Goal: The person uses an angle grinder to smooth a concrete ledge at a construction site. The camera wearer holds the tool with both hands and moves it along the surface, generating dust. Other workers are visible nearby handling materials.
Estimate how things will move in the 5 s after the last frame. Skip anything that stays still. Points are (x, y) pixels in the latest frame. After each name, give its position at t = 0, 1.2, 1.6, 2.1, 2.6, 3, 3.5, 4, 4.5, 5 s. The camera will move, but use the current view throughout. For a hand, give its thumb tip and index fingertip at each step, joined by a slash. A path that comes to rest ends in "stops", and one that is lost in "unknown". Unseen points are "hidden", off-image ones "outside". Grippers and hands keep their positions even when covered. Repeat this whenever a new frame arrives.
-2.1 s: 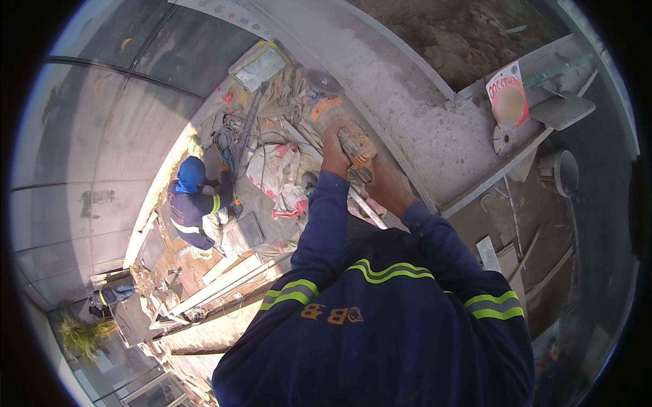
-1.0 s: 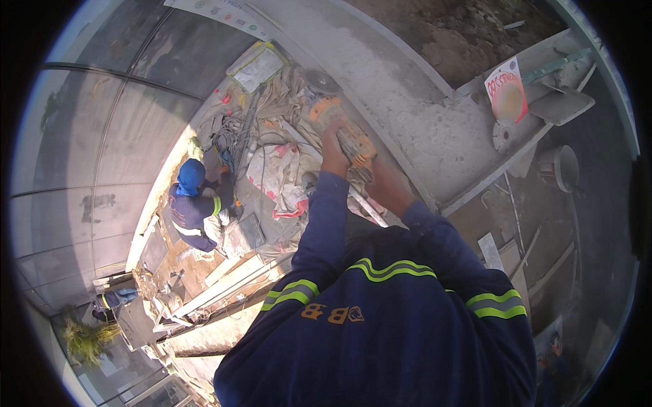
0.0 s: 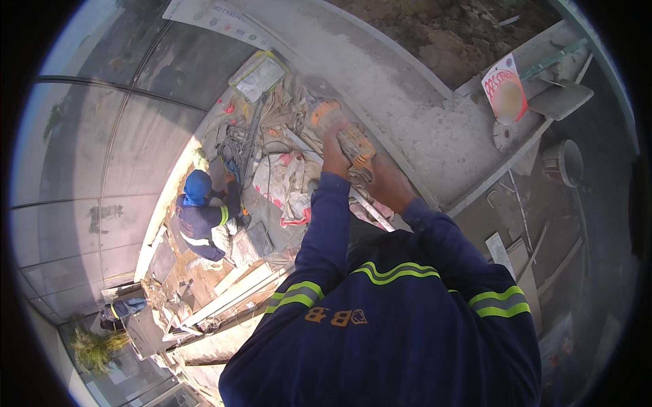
orange angle grinder: (345, 134) (349, 137) (347, 135) (352, 143) (349, 136) (353, 145) (350, 136) (352, 142) (353, 145) (351, 136)
left hand: (343, 121)/(347, 118) (345, 125)/(350, 122) (344, 121)/(348, 119) (347, 130)/(352, 126) (345, 124)/(350, 122) (347, 131)/(352, 127) (346, 123)/(350, 121) (347, 129)/(351, 125) (349, 134)/(353, 128) (346, 124)/(351, 121)
right hand: (374, 178)/(378, 166) (377, 184)/(382, 170) (376, 181)/(380, 168) (380, 192)/(386, 178) (377, 184)/(381, 171) (380, 193)/(386, 179) (375, 183)/(381, 171) (380, 190)/(385, 177) (381, 193)/(386, 180) (377, 184)/(382, 171)

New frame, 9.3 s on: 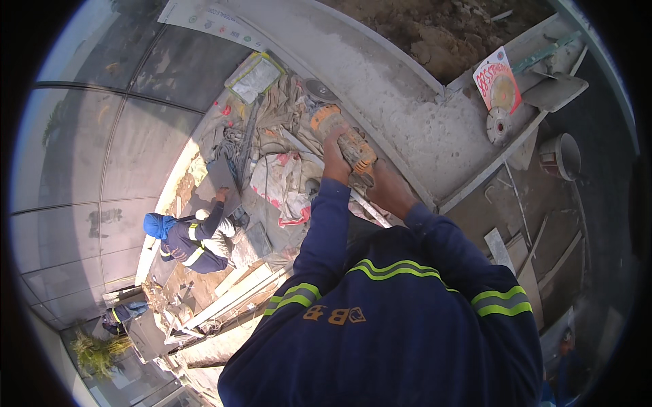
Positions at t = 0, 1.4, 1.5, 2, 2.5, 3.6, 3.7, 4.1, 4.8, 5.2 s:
orange angle grinder: (346, 139) (344, 169) (346, 178) (353, 200) (360, 205) (350, 197) (348, 189) (336, 139) (327, 113) (327, 116)
left hand: (343, 126)/(346, 124) (328, 156)/(329, 146) (336, 163)/(333, 153) (342, 188)/(330, 181) (352, 196)/(340, 188) (337, 181)/(341, 175) (335, 173)/(338, 167) (331, 123)/(334, 118) (321, 98)/(324, 96) (321, 99)/(324, 99)
right hand: (374, 187)/(379, 173) (410, 180)/(417, 164) (409, 176)/(413, 161) (418, 160)/(416, 153) (418, 161)/(416, 155) (428, 171)/(427, 161) (423, 187)/(424, 174) (365, 184)/(378, 155) (353, 153)/(364, 137) (352, 154)/(362, 138)

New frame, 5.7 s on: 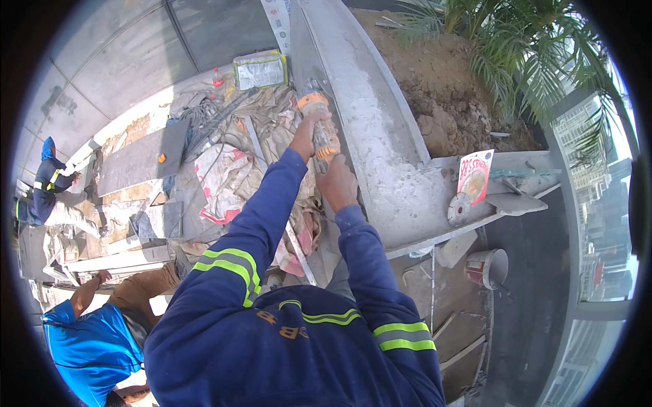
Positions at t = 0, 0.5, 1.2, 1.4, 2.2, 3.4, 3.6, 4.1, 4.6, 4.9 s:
orange angle grinder: (322, 130) (326, 135) (325, 138) (325, 138) (326, 141) (327, 144) stops
left hand: (326, 114)/(328, 116) (329, 119)/(330, 120) (331, 122)/(332, 123) (330, 123)/(331, 124) (331, 125)/(332, 126) (332, 128)/(333, 129) stops
right hand: (320, 175)/(337, 166) (324, 179)/(340, 170) (325, 183)/(340, 175) (324, 184)/(340, 176) (325, 187)/(340, 180) stops

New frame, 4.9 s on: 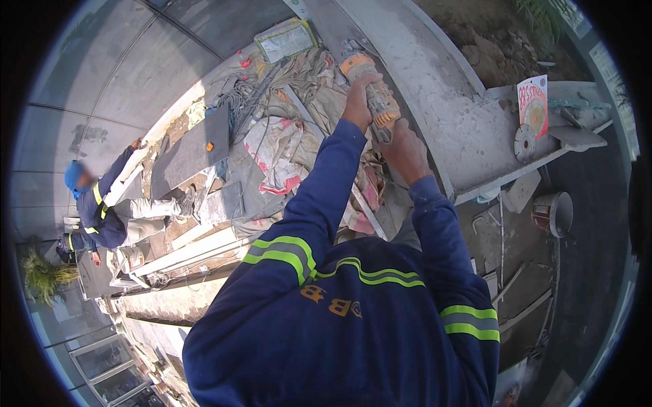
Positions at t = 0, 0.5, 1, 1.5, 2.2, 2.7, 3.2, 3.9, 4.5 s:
right hand: (386, 144)/(399, 134) (387, 146)/(400, 135) (388, 148)/(400, 138) (390, 152)/(402, 140) (389, 153)/(404, 143) (389, 156)/(404, 146) (387, 152)/(402, 142) (382, 136)/(394, 125) (389, 150)/(402, 140)

